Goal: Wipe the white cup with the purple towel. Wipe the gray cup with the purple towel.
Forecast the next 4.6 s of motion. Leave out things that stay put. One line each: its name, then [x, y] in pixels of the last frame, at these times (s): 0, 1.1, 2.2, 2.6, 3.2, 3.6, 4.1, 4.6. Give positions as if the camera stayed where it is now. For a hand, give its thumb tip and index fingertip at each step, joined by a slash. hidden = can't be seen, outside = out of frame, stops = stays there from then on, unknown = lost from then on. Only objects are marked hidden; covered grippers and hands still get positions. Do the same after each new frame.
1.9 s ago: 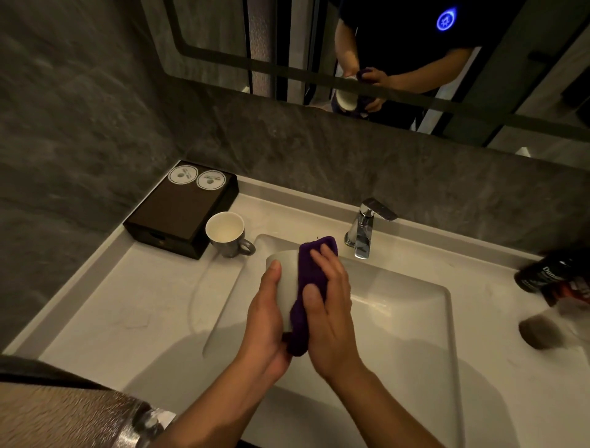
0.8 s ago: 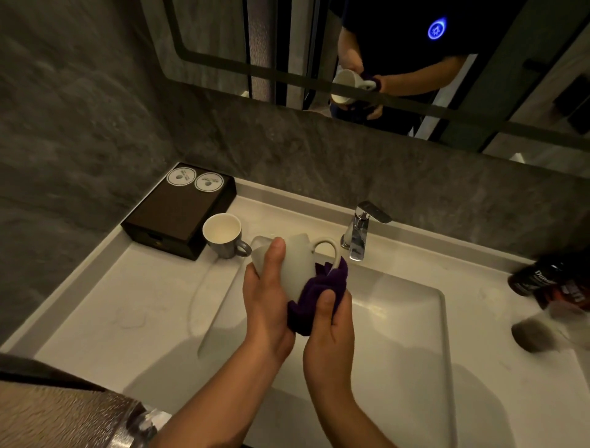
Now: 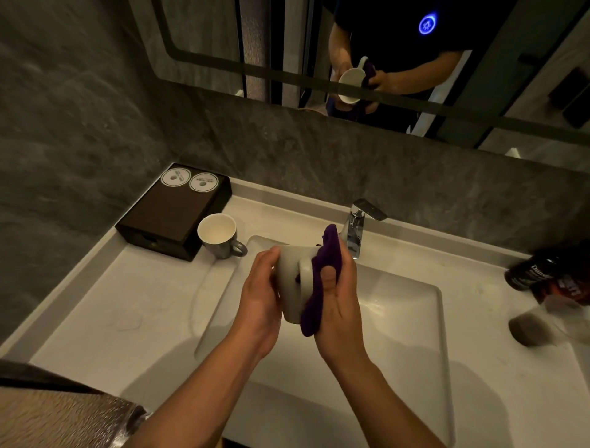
white cup: [295, 282] [304, 271] [319, 254] [326, 257] [284, 225] [282, 212] stops
purple towel: [323, 272] [331, 264] [351, 262] [355, 271] [305, 264] [306, 254] [306, 255] [283, 272]
left hand: [276, 245]/[290, 250] [299, 252]/[304, 254] [341, 250]/[323, 235] [349, 261]/[310, 227] [302, 223]/[271, 216] [299, 221]/[268, 202] [301, 219]/[262, 194] [242, 246]/[196, 217]
right hand: [327, 263]/[336, 231] [324, 259]/[335, 228] [342, 259]/[347, 220] [361, 242]/[333, 242] [316, 244]/[305, 244] [311, 243]/[310, 241] [311, 244]/[318, 237] [288, 258]/[288, 248]

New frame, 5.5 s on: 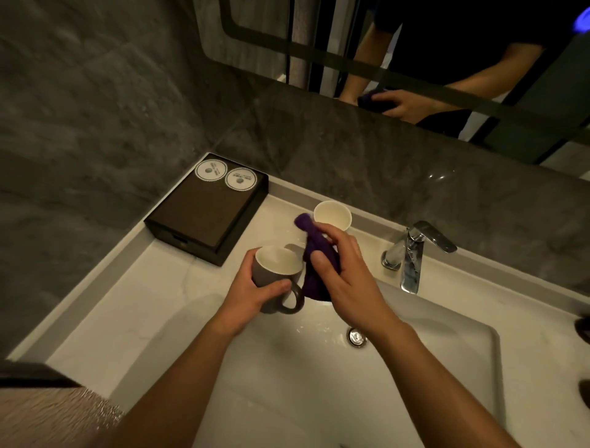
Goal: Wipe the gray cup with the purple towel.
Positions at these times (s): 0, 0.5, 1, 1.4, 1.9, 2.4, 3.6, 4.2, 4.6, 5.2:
gray cup: [277, 273] [303, 319] [334, 341] [346, 360] [321, 355] [318, 331] [346, 334] [358, 319] [335, 318] [350, 325]
purple towel: [317, 259] [347, 350] [398, 365] [390, 365] [360, 356] [349, 331] [402, 367] [411, 340] [389, 359] [406, 353]
left hand: [290, 284]/[274, 250] [324, 335]/[310, 295] [351, 347]/[336, 313] [375, 365]/[353, 331] [330, 331]/[332, 322] [295, 292]/[315, 312] [325, 284]/[326, 291] [329, 278]/[336, 290] [325, 284]/[331, 289] [328, 278]/[346, 294]
right hand: [314, 252]/[314, 227] [322, 317]/[308, 320] [414, 358]/[370, 338] [394, 374]/[376, 362] [361, 366]/[341, 348] [346, 334]/[332, 345] [392, 363]/[363, 344] [404, 340]/[372, 328] [376, 364]/[356, 339] [394, 351]/[372, 336]

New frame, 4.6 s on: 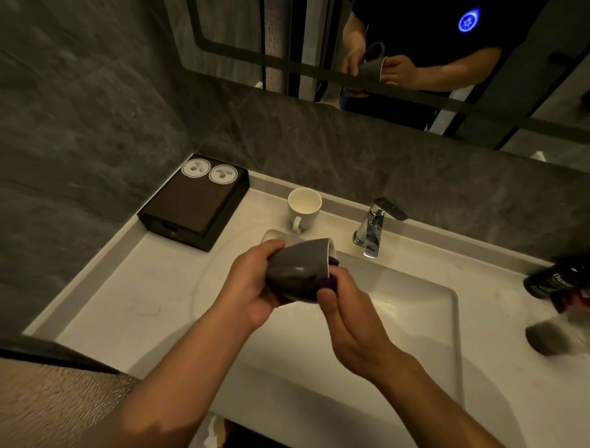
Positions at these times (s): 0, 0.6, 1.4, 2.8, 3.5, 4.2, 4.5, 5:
gray cup: [300, 271] [309, 272] [307, 280] [319, 314] [299, 278] [310, 282] [301, 268] [303, 262]
purple towel: [328, 280] [342, 277] [334, 292] hidden [317, 269] [332, 252] [329, 255] [334, 264]
left hand: [286, 239]/[294, 246] [285, 231]/[302, 244] [287, 241]/[297, 249] [326, 272]/[336, 286] [291, 244]/[321, 255] [298, 251]/[313, 245] [269, 234]/[295, 243] [285, 220]/[306, 236]
right hand: [318, 284]/[305, 269] [333, 274]/[319, 269] [324, 302]/[309, 288] [329, 266]/[321, 288] [312, 275]/[313, 267] [340, 226]/[327, 219] [337, 242]/[349, 216] [334, 263]/[354, 225]

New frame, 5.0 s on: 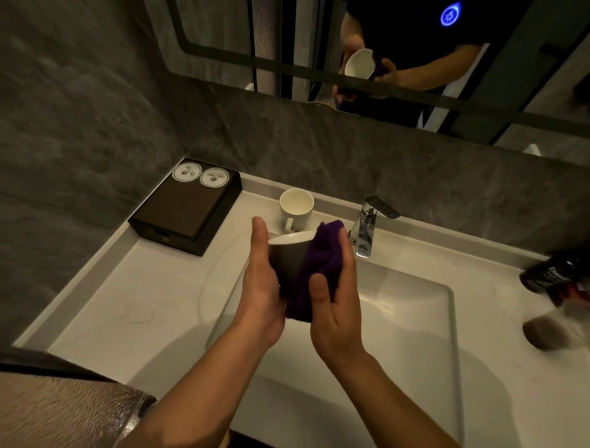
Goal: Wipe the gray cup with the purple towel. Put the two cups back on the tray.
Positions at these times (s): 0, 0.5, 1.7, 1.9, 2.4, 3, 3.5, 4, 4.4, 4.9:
gray cup: [290, 264] [310, 262] [282, 261] [264, 231] [247, 211] [242, 217] [239, 219] [233, 221] [227, 212] [178, 156]
purple towel: [318, 266] [331, 271] [317, 247] [302, 257] [331, 220] [326, 223] [334, 232] stops
left hand: [270, 223]/[294, 238] [294, 223]/[305, 236] [293, 244]/[269, 223] [276, 227]/[246, 203] [255, 229]/[243, 194] [247, 235]/[238, 199] [208, 246]/[188, 223] [169, 258]/[145, 240] stops
right hand: [318, 266]/[339, 226] [329, 276]/[347, 234] [324, 232]/[311, 239] [310, 238]/[302, 244] [324, 222]/[336, 211] [321, 226]/[327, 213] [259, 226]/[261, 206] [252, 232]/[255, 238] [242, 230]/[244, 236] [190, 169]/[196, 177]

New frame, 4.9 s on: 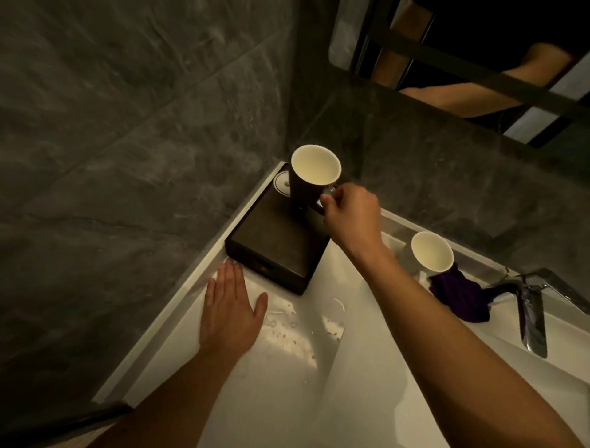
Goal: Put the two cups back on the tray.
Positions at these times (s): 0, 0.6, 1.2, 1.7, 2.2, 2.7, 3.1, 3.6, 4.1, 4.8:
white cup: [428, 256] [428, 256] [428, 256] [427, 256] [416, 254] [356, 181] [340, 174] stops
gray cup: [313, 176] [296, 158] stops
right hand: [324, 195]/[328, 207] [303, 170]/[309, 180] [375, 244]/[388, 242] [417, 278]/[417, 286] [418, 274]/[416, 284] [360, 200]/[360, 208] [343, 190]/[345, 200] [306, 187]/[314, 186] [292, 184]/[295, 188] [335, 194]/[349, 187]

